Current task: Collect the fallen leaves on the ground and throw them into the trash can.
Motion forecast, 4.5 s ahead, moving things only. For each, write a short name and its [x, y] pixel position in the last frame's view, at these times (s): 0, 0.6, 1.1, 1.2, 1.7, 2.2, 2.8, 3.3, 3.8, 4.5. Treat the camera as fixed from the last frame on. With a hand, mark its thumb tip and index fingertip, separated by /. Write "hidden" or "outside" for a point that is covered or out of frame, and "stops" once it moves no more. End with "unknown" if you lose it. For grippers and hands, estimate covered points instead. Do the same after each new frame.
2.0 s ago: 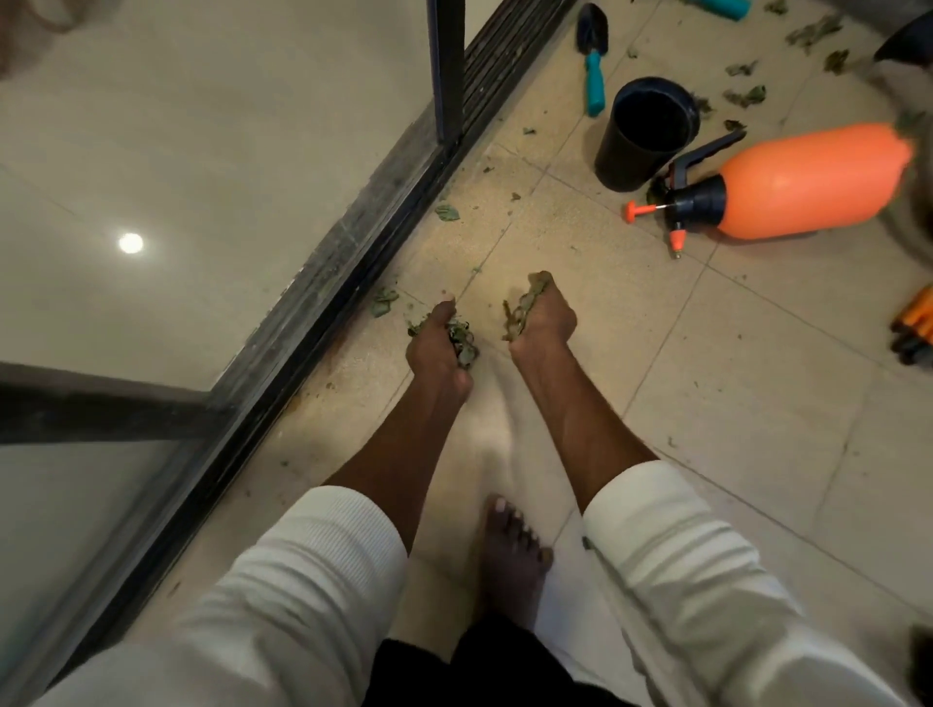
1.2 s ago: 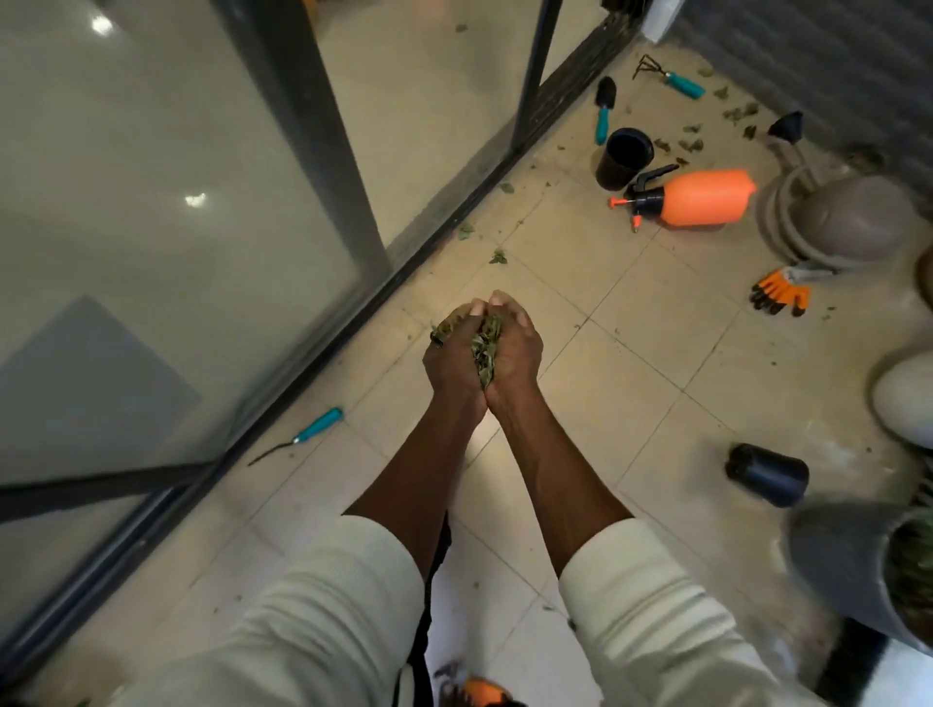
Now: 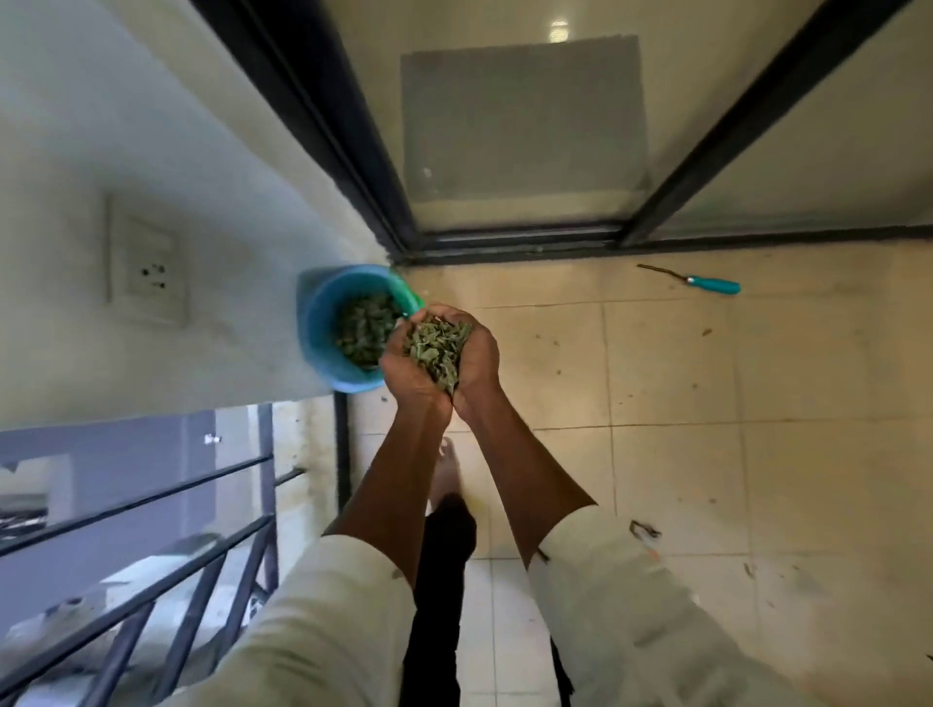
first handful of green leaves: [436, 347] [336, 326] hidden hidden hidden hidden hidden hidden hidden hidden
left hand: [422, 316]/[427, 307] [267, 328]/[308, 334] [596, 571]/[633, 527] outside/[865, 666] outside outside outside outside outside outside
right hand: [432, 318]/[426, 309] [409, 298]/[382, 326] [803, 557]/[693, 517] outside/[914, 657] outside outside outside outside outside outside

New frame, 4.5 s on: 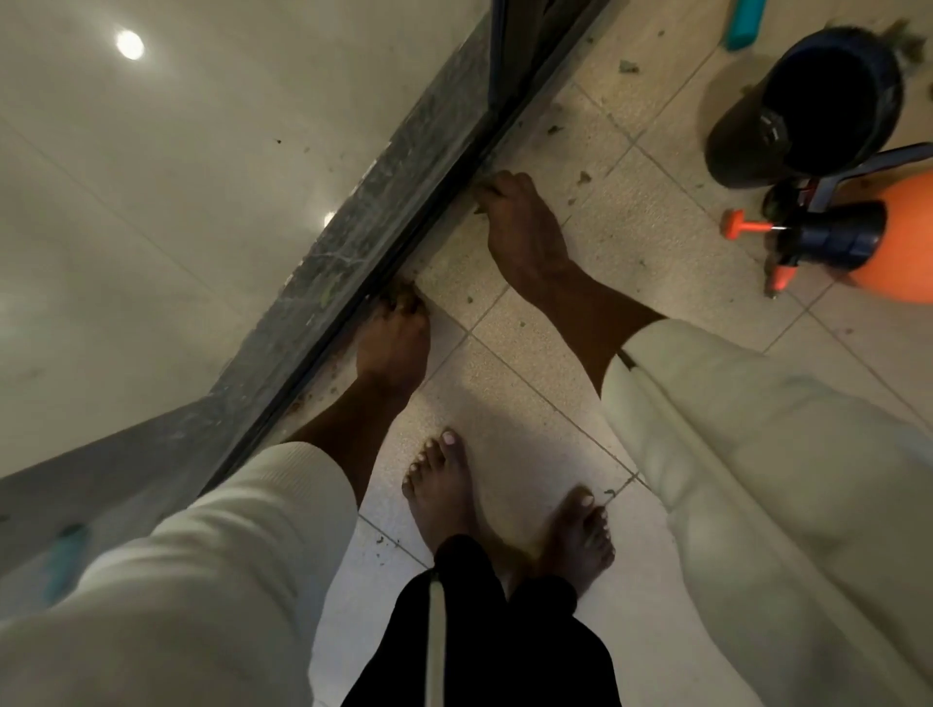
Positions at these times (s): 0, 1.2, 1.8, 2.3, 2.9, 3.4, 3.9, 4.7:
orange pump spray bottle: [886, 238] [886, 238] [886, 238] outside [896, 275] stops
small black plastic pot: [806, 109] [806, 109] [806, 109] [813, 109] [754, 60] stops
second handful of green leaves: [401, 296] hidden hidden hidden hidden outside hidden outside
left hand: [413, 326]/[414, 300] outside outside [926, 163]/outside [879, 128]/[821, 120] [769, 167]/[775, 192] [880, 85]/[915, 115] [840, 78]/[841, 122]
right hand: [503, 209]/[485, 194] outside outside outside/[932, 161] [929, 150]/[900, 162] [799, 182]/[772, 182] outside/[908, 105] [885, 101]/[842, 123]

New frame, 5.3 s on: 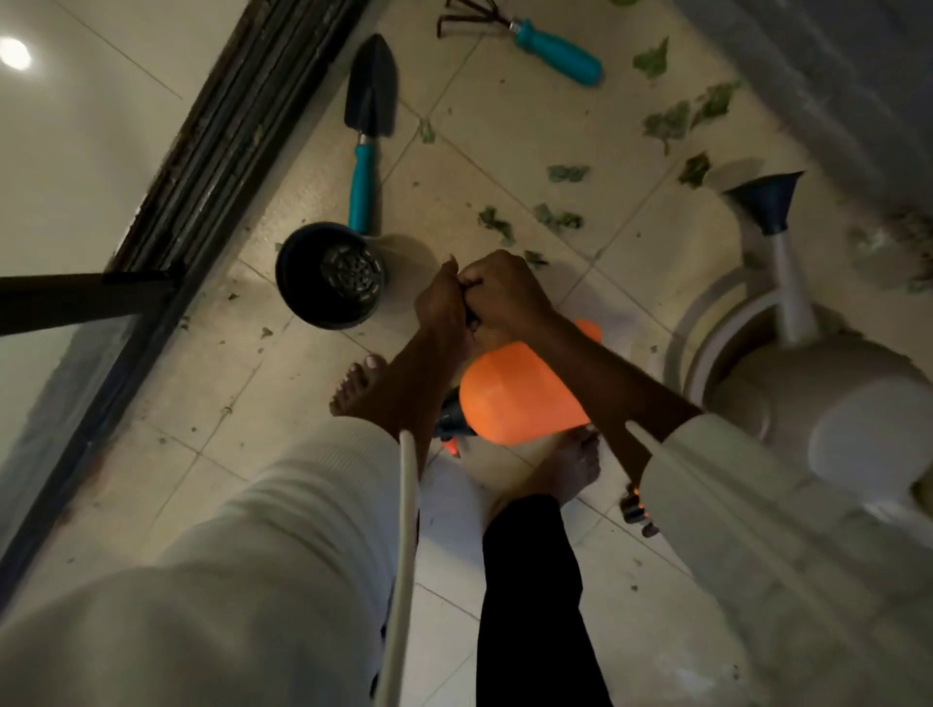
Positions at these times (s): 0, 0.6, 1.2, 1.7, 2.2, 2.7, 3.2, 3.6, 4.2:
second handful of green leaves: [468, 306] [465, 291] [532, 288] [516, 268] [518, 255] [507, 249] [469, 200] [408, 202] [483, 209]
left hand: [451, 259]/[480, 279] [461, 261]/[475, 282] [532, 248]/[548, 271] [521, 236]/[524, 254] [521, 221]/[529, 241] [517, 214]/[523, 229] [468, 142]/[491, 170] [393, 162]/[404, 174] [488, 161]/[503, 186]
right hand: [476, 298]/[466, 301] [545, 264]/[517, 250] [543, 277]/[532, 269] [588, 262]/[559, 225] [585, 182]/[576, 174] [555, 184]/[557, 174] [490, 166]/[477, 163] [460, 152]/[448, 127] [524, 181]/[516, 173]

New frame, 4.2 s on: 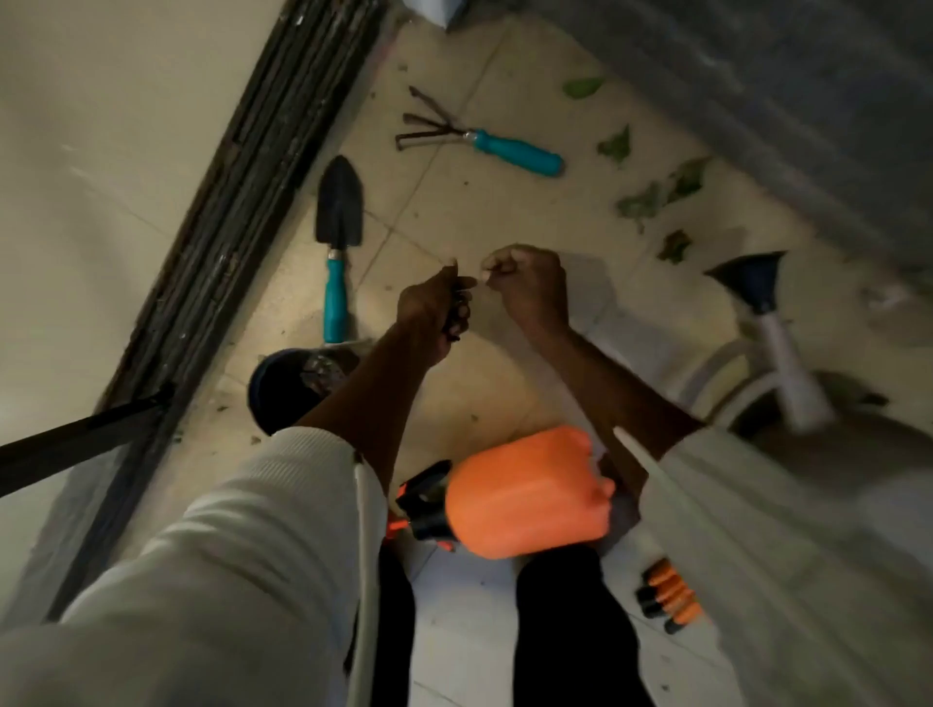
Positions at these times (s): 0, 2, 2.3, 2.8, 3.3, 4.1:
second handful of green leaves: [456, 311] [536, 267] [571, 282] [620, 302] [591, 286] [664, 340]
left hand: [457, 264]/[474, 287] [545, 225]/[552, 247] [586, 225]/[595, 258] [623, 271]/[640, 283] [614, 255]/[599, 268] [690, 320]/[681, 334]
right hand: [496, 280]/[484, 276] [590, 143]/[598, 137] [623, 227]/[624, 231] [638, 295]/[620, 274] [659, 287]/[652, 269] [726, 334]/[740, 325]

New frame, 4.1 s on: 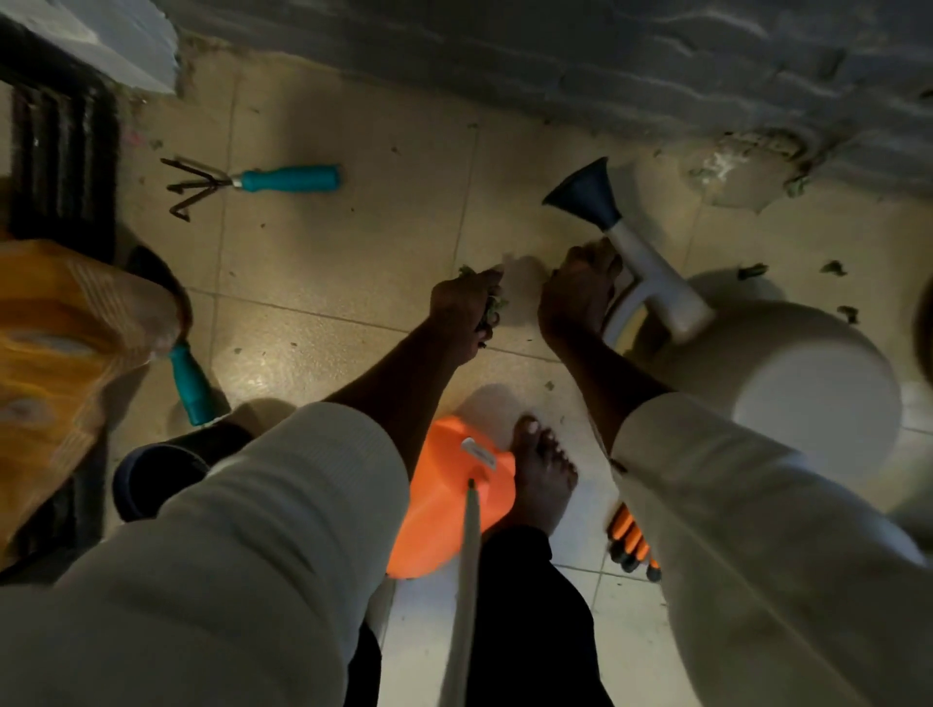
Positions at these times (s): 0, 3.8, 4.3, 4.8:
second handful of green leaves: [490, 303] outside [864, 279] [798, 283]
left hand: [506, 275]/[502, 292] outside [878, 226]/[894, 255] [796, 237]/[818, 261]

